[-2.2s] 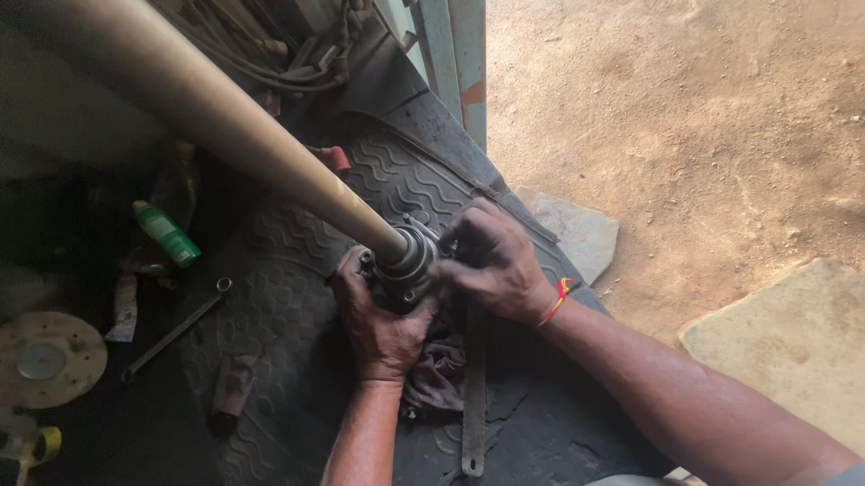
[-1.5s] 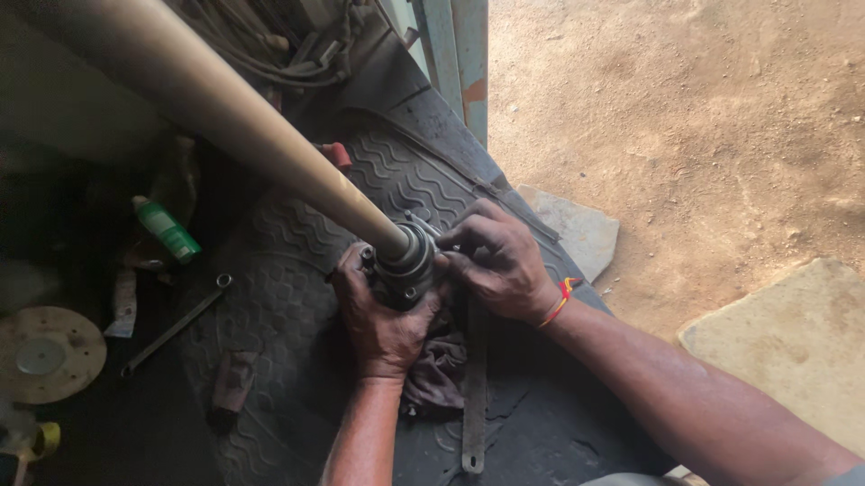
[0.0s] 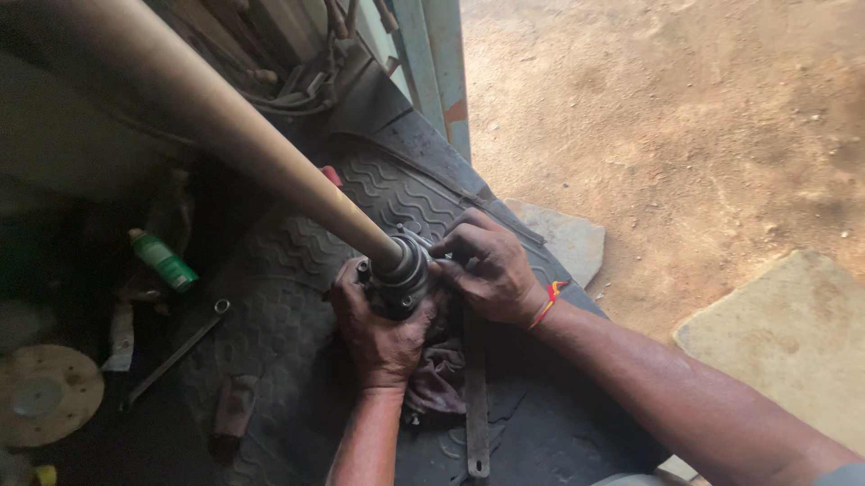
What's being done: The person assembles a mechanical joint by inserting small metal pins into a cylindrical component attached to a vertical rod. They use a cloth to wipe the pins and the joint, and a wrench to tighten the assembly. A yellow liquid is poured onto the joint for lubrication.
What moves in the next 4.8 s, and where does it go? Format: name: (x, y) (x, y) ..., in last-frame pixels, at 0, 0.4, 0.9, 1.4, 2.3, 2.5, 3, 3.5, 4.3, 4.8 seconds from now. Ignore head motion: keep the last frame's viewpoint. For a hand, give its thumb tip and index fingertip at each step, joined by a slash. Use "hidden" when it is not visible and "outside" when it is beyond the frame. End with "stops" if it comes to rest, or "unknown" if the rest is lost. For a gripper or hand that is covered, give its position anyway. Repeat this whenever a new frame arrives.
dirty purple-grey cloth: (437, 378) (437, 378) (437, 378) (437, 378) (426, 445) (472, 369) (475, 395) (509, 382) (510, 367) (483, 358)
small metal nut: (415, 420) (415, 420) (415, 420) (371, 417) hidden hidden hidden (436, 358) (461, 358) (473, 377)
long metal rod with cylindrical joint: (397, 273) (393, 282) (389, 294) stops
left hand: (438, 292)/(367, 261) (442, 295)/(358, 258) (272, 395)/(261, 374) (370, 434)/(368, 411) (420, 410)/(427, 386) (415, 412)/(428, 404) (460, 387)/(474, 372) (425, 362)/(436, 346) (449, 364)/(455, 344) (470, 382)/(451, 361)
right hand: (435, 267)/(438, 251) (506, 314)/(512, 271) (507, 322)/(509, 285) (500, 338)/(500, 308) (410, 424)/(415, 405) (466, 319)/(455, 314) (462, 357)/(461, 345) (522, 333)/(504, 321) (518, 315)/(505, 299) (470, 336)/(466, 323)

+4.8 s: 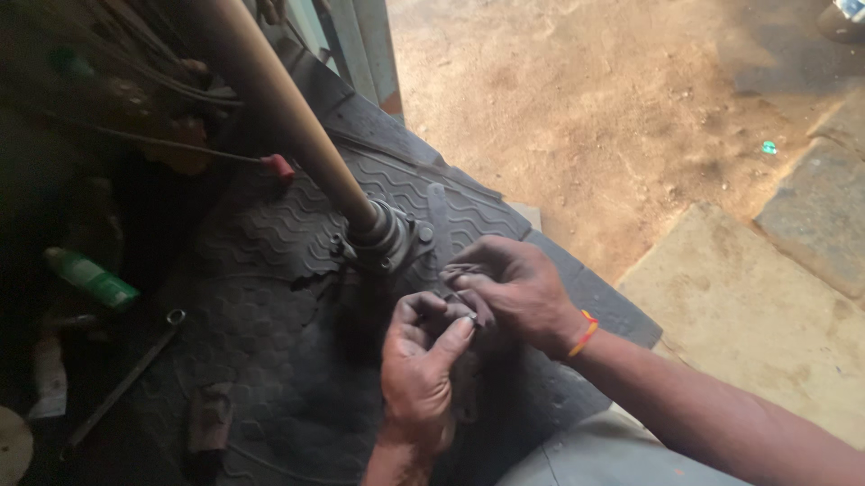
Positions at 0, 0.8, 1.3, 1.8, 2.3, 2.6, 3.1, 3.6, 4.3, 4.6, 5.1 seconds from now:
dirty purple-grey cloth: (472, 300) (477, 346) (487, 330) (469, 350) stops
small metal nut: (466, 319) (437, 318) (443, 314) (422, 333) (419, 279) (417, 250) (415, 205) (403, 207) (405, 203) hidden hidden
long metal rod with cylindrical joint: (377, 238) (377, 238) (377, 238) (377, 238) (378, 247) (376, 242) (376, 241) (377, 237) (380, 227) (380, 224) (390, 221)
left hand: (465, 319)/(443, 305) (443, 328)/(420, 314) (447, 328)/(423, 319) (423, 342)/(389, 317) (404, 289)/(321, 257) (409, 282)/(328, 216) (426, 266)/(319, 218) (428, 260)/(327, 213) (431, 256)/(331, 213) (432, 252)/(343, 214) (439, 248)/(346, 210)
right hand: (458, 276)/(451, 267) (458, 310)/(446, 300) (471, 282)/(457, 274) (440, 347)/(422, 318) (430, 262)/(429, 249) (427, 299)/(426, 283) (422, 219)/(417, 207) (412, 219)/(405, 201) (403, 219)/(415, 199) (412, 224)/(397, 195) (408, 222)/(412, 201)

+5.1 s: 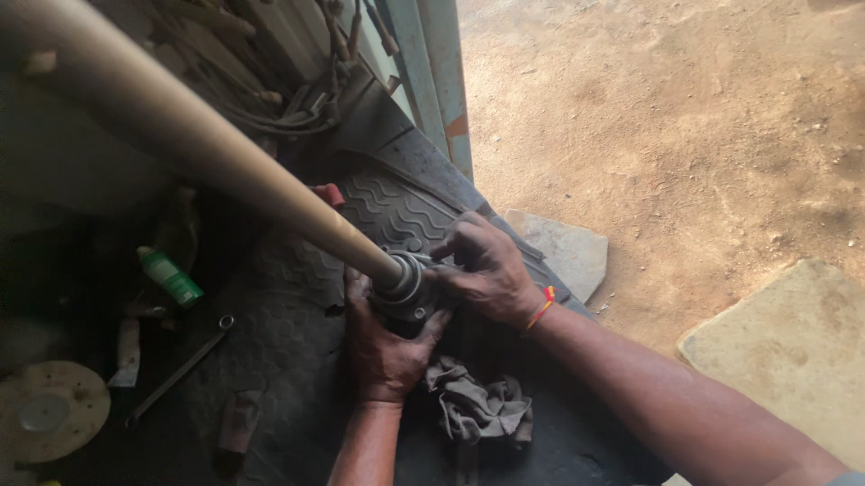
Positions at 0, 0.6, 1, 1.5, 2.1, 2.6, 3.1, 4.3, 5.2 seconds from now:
steel ring wrench: (178, 371) (178, 371) (178, 371) (178, 371) (178, 371) (178, 371) (178, 371) (175, 383) (483, 356)
left hand: (453, 309)/(368, 260) (448, 310)/(360, 257) (451, 315)/(355, 260) (451, 313)/(357, 259) (450, 312)/(357, 256) (450, 312)/(357, 258) (448, 310)/(362, 259) (235, 352)/(217, 332) (372, 351)/(327, 321)
right hand: (428, 277)/(436, 254) (428, 281)/(428, 256) (426, 276)/(430, 257) (428, 276)/(438, 249) (423, 273)/(441, 254) (426, 281)/(425, 255) (422, 279)/(436, 252) (474, 349)/(477, 317) (475, 357)/(461, 327)

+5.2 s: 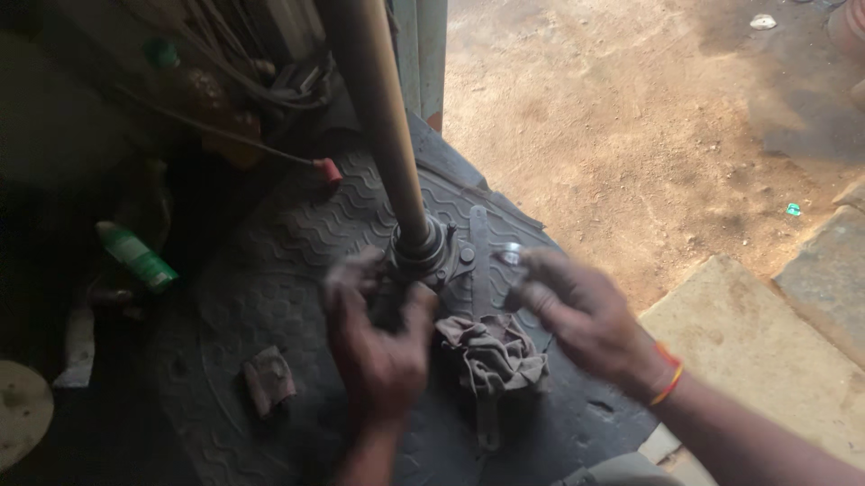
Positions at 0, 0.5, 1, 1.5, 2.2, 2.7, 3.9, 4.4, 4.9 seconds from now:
steel ring wrench: (534, 277) (525, 225) (485, 257) (527, 232) (571, 333) (568, 285) (515, 233) (480, 182) (527, 234)
left hand: (421, 287)/(381, 254) (416, 278)/(399, 267) (414, 280)/(399, 269) (417, 280)/(403, 270) (424, 281)/(408, 266) (423, 282)/(409, 266) (424, 286)/(414, 270) stops
right hand: (516, 289)/(493, 270) (454, 246)/(504, 253) (452, 257)/(476, 264) (527, 200)/(512, 202) (629, 348)/(559, 349) (586, 329)/(564, 283) (461, 248)/(479, 249) (457, 249)/(461, 242) (461, 233)/(480, 226)

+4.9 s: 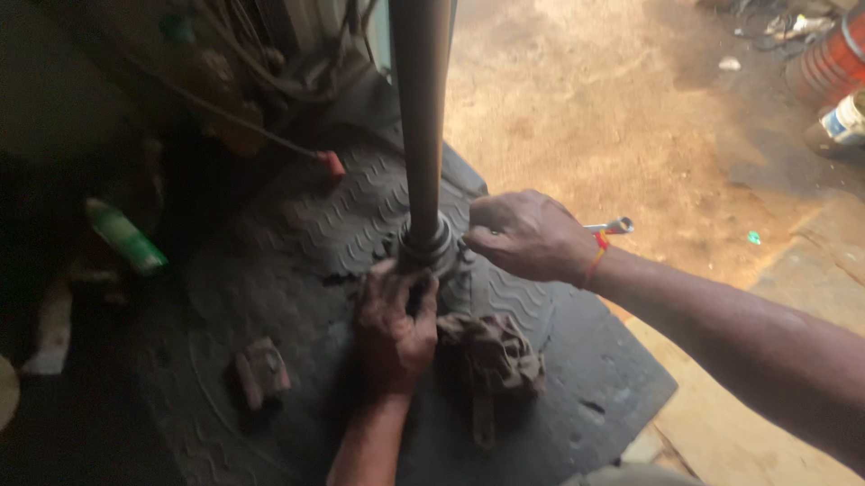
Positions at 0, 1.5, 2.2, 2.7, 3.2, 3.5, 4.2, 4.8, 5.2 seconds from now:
steel ring wrench: (547, 232) (529, 226) (524, 235) (500, 171) (525, 235) (512, 164) (523, 172) (531, 235) (531, 190)
left hand: (430, 284)/(422, 272) (466, 273)/(410, 210) (462, 273)/(383, 197) (467, 272)/(383, 199) stops
right hand: (467, 234)/(484, 230) (465, 232)/(466, 230) (472, 232)/(480, 251) (463, 236)/(465, 242) (471, 233)/(480, 247) (469, 243)/(472, 241) (466, 246)/(476, 248) (474, 234)/(485, 250) (463, 244)/(474, 240)

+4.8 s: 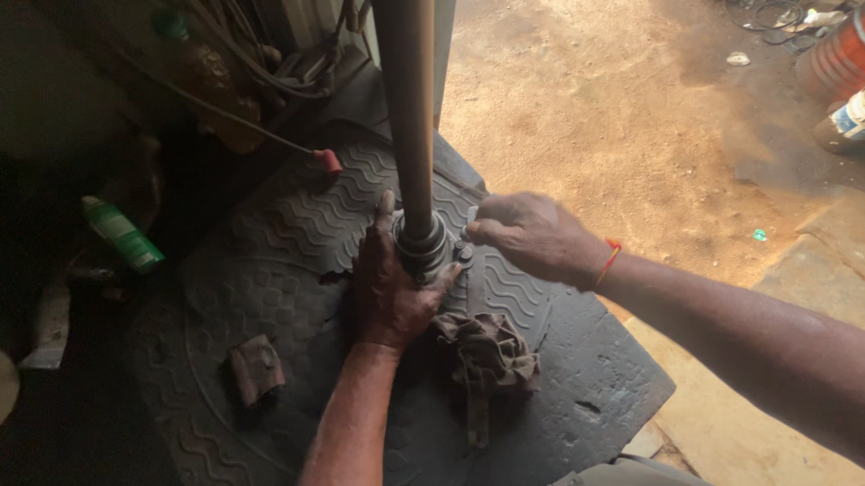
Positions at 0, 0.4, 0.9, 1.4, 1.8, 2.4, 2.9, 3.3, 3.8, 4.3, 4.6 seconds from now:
steel ring wrench: (527, 232) (527, 187) (530, 188) (521, 233) (539, 209) (530, 300) (523, 299) (519, 300) (521, 299) (522, 296) (529, 296)
plastic bottle of yellow liquid with green cap: (216, 89) (216, 89) (216, 89) (216, 89) (216, 89) (216, 89) (216, 89) (216, 78) (225, 87) (219, 99) (173, 133)
left hand: (460, 269)/(383, 196) (460, 269)/(385, 198) (461, 268)/(384, 195) (461, 267)/(383, 196) (460, 271)/(389, 199) (447, 284)/(368, 204) (216, 157)/(169, 141) (261, 101)/(203, 52) (234, 98)/(180, 58) (240, 125)/(185, 90) (195, 142)/(171, 137)
right hand: (470, 230)/(481, 247) (459, 240)/(471, 236) (471, 243)/(473, 243) (457, 245)/(480, 248) (459, 239)/(480, 242) (469, 346)/(477, 333) (461, 342)/(471, 330) (453, 339)/(467, 326) (455, 337)/(472, 330) (455, 334)/(471, 324) (459, 333)/(475, 323)

